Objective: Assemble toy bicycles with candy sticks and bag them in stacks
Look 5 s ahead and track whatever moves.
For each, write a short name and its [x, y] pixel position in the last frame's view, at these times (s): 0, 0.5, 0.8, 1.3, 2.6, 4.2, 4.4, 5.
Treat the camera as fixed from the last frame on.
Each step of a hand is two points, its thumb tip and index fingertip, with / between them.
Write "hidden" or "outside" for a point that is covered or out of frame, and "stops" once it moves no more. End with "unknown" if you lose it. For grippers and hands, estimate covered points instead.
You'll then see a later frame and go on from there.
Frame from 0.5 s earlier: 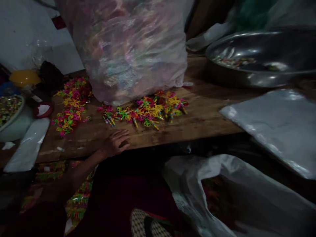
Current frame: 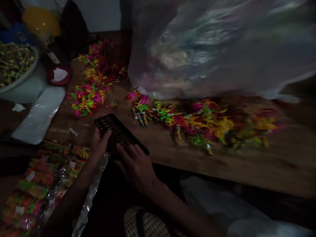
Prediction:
black slotted plastic tray: [121, 135] [113, 134] [111, 133] [115, 133] [121, 133] [115, 136] [130, 137] [139, 136]
bunch of toy bicycles with candy sticks: hidden hidden hidden hidden [157, 115] [149, 131] [133, 124] [132, 125]
left hand: [109, 129]/[107, 125] [106, 127]/[99, 120] [103, 129]/[90, 117] [107, 127]/[101, 119] [151, 113]/[151, 115] [112, 141]/[114, 134] [126, 149]/[124, 140] [109, 142]/[110, 137]

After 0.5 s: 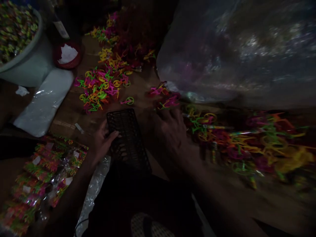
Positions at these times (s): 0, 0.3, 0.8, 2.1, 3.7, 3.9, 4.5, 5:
black slotted plastic tray: [128, 143] [124, 140] [130, 141] [140, 146] [127, 141] [144, 143] [157, 145] [160, 144]
bunch of toy bicycles with candy sticks: hidden hidden hidden [198, 129] [177, 145] [155, 132] [154, 133] [132, 135]
left hand: [119, 131]/[109, 117] [113, 130]/[99, 112] [118, 128]/[112, 117] [195, 126]/[186, 125] [124, 147]/[127, 139] [139, 159]/[138, 147] [119, 147]/[121, 141] [119, 144]/[116, 131]

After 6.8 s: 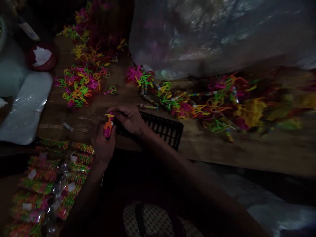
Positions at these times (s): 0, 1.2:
left hand: [113, 126]/[109, 124] [116, 130]/[114, 129]
right hand: [111, 112]/[105, 116] [133, 139]/[136, 127]

